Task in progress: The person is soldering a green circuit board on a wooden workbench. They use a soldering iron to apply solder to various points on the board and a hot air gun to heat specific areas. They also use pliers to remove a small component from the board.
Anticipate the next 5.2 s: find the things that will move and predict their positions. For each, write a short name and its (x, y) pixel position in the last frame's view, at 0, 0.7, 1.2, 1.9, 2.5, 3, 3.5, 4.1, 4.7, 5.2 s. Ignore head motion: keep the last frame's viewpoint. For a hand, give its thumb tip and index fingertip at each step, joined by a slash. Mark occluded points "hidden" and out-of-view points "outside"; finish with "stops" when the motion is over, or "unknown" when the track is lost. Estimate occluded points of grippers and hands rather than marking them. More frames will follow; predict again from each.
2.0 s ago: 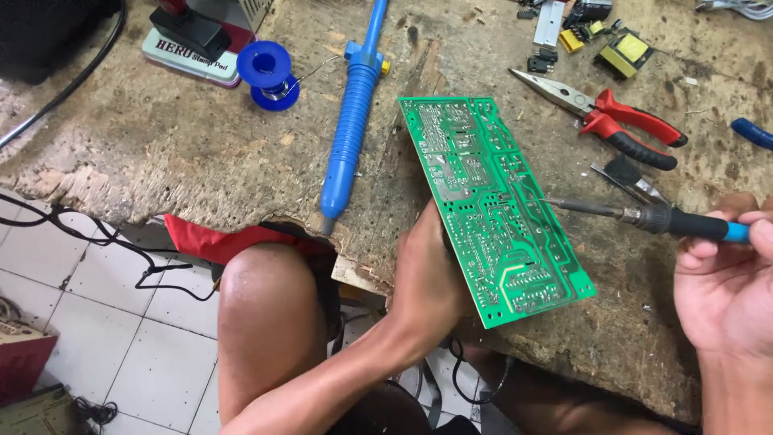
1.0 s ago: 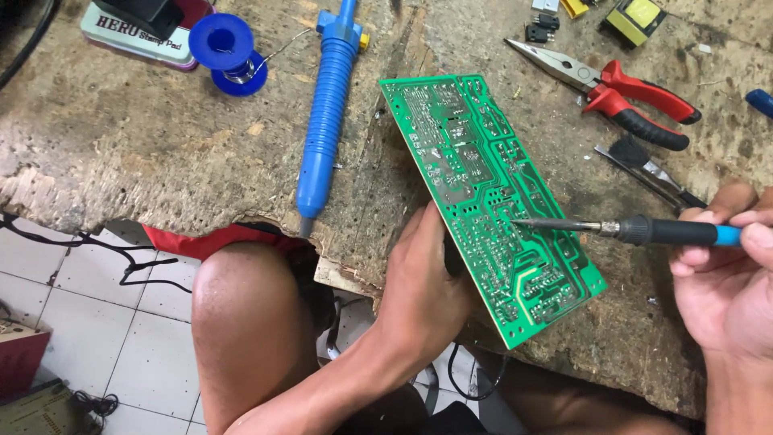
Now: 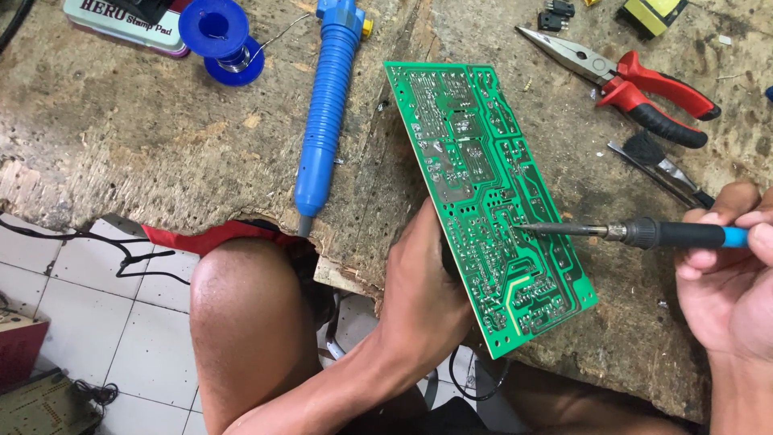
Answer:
green circuit board: (488, 203) (488, 202) (491, 197) (493, 192) (493, 190) (492, 187) stops
blue and black soldering iron: (658, 234) (653, 231) (655, 235) (652, 238) (649, 237) (644, 237) stops
left hand: (509, 261)/(481, 203) (510, 261)/(480, 202) (508, 263)/(485, 230) (502, 270)/(486, 223) (500, 268)/(484, 224) (495, 261)/(481, 236) (472, 257)/(484, 226) (487, 260)/(473, 245) (435, 274)/(471, 235) (483, 262)/(464, 251)
right hand: (749, 232)/(744, 229) (740, 225)/(737, 222) (739, 226)/(737, 226) (735, 231)/(733, 228) (734, 230)/(732, 227) (730, 233)/(731, 230) (730, 233)/(728, 230) stops

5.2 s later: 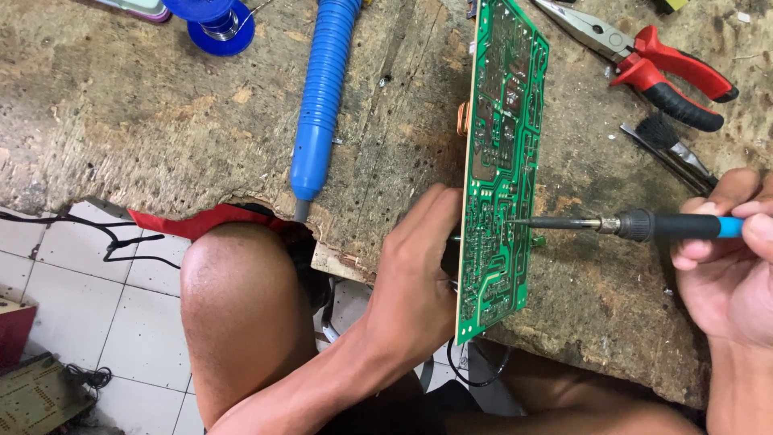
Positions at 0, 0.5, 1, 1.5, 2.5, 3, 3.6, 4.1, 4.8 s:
green circuit board: (502, 167) (507, 167) (493, 169) (485, 175) stops
left hand: (494, 249)/(475, 238) (470, 261)/(496, 215) (450, 235)/(471, 223) (465, 242)/(463, 235) (465, 247)/(459, 237) (472, 249)/(467, 227) (472, 258)/(483, 224) (478, 265)/(485, 224) (462, 260)/(472, 242)
right hand: (748, 223)/(741, 217) (754, 223)/(744, 217) (745, 225)/(734, 219) (737, 220)/(732, 213) (732, 224)/(731, 217) (731, 226)/(726, 219) stops

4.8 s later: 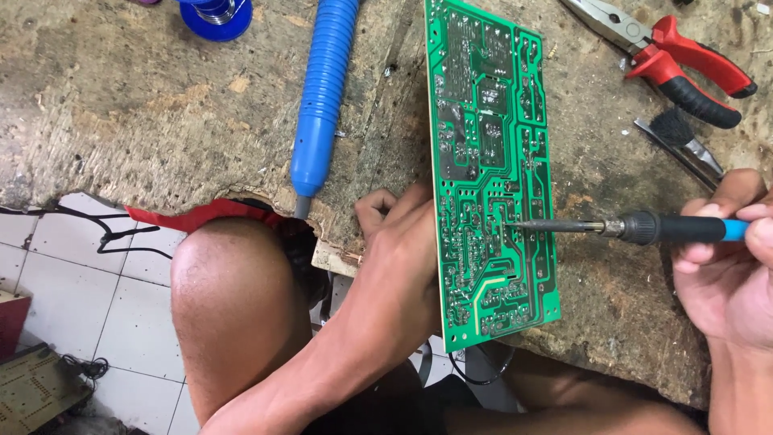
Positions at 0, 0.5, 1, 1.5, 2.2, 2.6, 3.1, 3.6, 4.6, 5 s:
blue and black soldering iron: (657, 228) (664, 228) (665, 233) (667, 237) (667, 235) (664, 235) (664, 235) (668, 236) stops
left hand: (471, 260)/(483, 242) (450, 254)/(465, 244) (462, 244)/(467, 236) (475, 237)/(469, 213) (478, 237)/(477, 220) (473, 237)/(468, 217) (471, 233)/(469, 221) (470, 235)/(474, 223) (463, 246)/(464, 247) (467, 235)/(469, 238)
right hand: (752, 227)/(743, 220) (759, 228)/(751, 221) (763, 244)/(756, 230) (761, 245)/(740, 237) (756, 242)/(732, 228) (756, 241)/(732, 230) (758, 237)/(732, 230) (765, 234)/(732, 228) (759, 228)/(735, 225) (770, 230)/(735, 226)

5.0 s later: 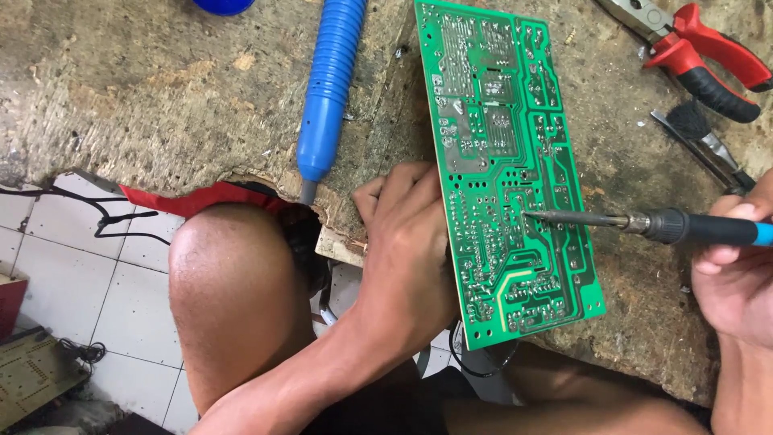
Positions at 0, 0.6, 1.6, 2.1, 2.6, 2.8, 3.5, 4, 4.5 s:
green circuit board: (508, 172) (515, 175) (514, 181) (515, 180) (519, 184) (515, 183) (503, 172) (512, 183) (557, 150)
blue and black soldering iron: (685, 227) (701, 227) (704, 229) (688, 230) (716, 186) (701, 195) (692, 204) (713, 223) outside
left hand: (482, 221)/(484, 225) (498, 229)/(488, 225) (487, 225)/(478, 224) (494, 220)/(491, 216) (497, 224)/(481, 225) (497, 226)/(485, 219) (483, 239)/(452, 220) (486, 244)/(457, 245) (448, 228)/(438, 220)
right hand: outside/(752, 221) outside/(768, 234) outside/(750, 260) outside/(759, 226) (647, 372)/(699, 316) (617, 327)/(624, 316) (584, 325)/(605, 327) (594, 340)/(618, 337) (665, 278)/(686, 268)

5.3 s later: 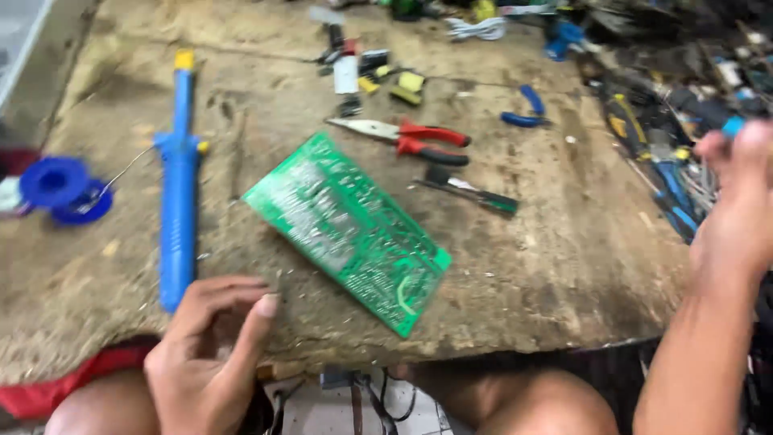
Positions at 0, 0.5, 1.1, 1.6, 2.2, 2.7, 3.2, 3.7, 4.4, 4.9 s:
green circuit board: (350, 232) (350, 232) (350, 232) (348, 231) (418, 248) stops
blue and black soldering iron: (707, 112) (769, 74) hidden hidden hidden hidden hidden hidden hidden hidden
red-handled needle-nose pliers: (401, 135) (401, 135) (401, 135) (401, 135) (401, 135) (401, 135) (401, 135) (407, 149) (476, 132) (425, 197)
small cream-colored pinned component: (274, 291) (266, 297) (266, 305) (111, 407) (37, 433) (262, 313) (262, 244) (250, 192) (143, 152) (134, 138)
left hand: (270, 302)/(265, 298) (265, 302)/(267, 302) (263, 311)/(255, 311) (107, 419)/(103, 414) outside/(36, 434) (246, 336)/(270, 317) (260, 259)/(261, 255) (247, 195)/(244, 199) (143, 155)/(129, 147) (134, 135)/(122, 131)
right hand: (751, 132)/(744, 134) (769, 64)/outside (541, 174)/(549, 147) (329, 315)/(366, 171) (439, 326)/(400, 210) (302, 315)/(249, 274) (422, 180)/(412, 121) (418, 173)/(424, 158) (450, 158)/(446, 159) (391, 221)/(426, 233)

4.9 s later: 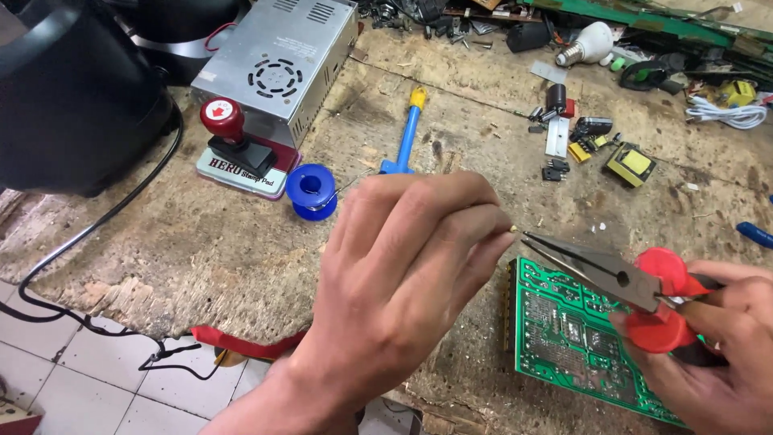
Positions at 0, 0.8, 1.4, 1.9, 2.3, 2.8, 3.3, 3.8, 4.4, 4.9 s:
red-handled needle-nose pliers: (655, 298) (654, 300) (655, 300) (656, 320) (645, 320) (659, 303) (651, 320) (654, 329) (658, 337) (657, 344)
small cream-colored pinned component: (512, 228) (513, 234) (513, 236) (513, 241) (512, 237) (512, 219) (516, 276) (519, 288) (515, 316) (524, 361)
left hand: (515, 226)/(499, 217) (508, 230)/(498, 221) (505, 238)/(497, 225) (500, 249)/(510, 233) (513, 247)/(501, 231) (504, 235)/(504, 233) (506, 281)/(511, 287) (509, 292)/(511, 298) (498, 317)/(513, 319) (512, 361)/(518, 366)
right hand: (618, 320)/(660, 350) (620, 317)/(668, 350) (619, 311)/(662, 344) (622, 345)/(659, 323) (624, 353)/(646, 345) (644, 341)/(678, 314) (634, 361)/(656, 337) (636, 362)/(665, 343) (659, 370)/(675, 357) (662, 373)/(679, 368)

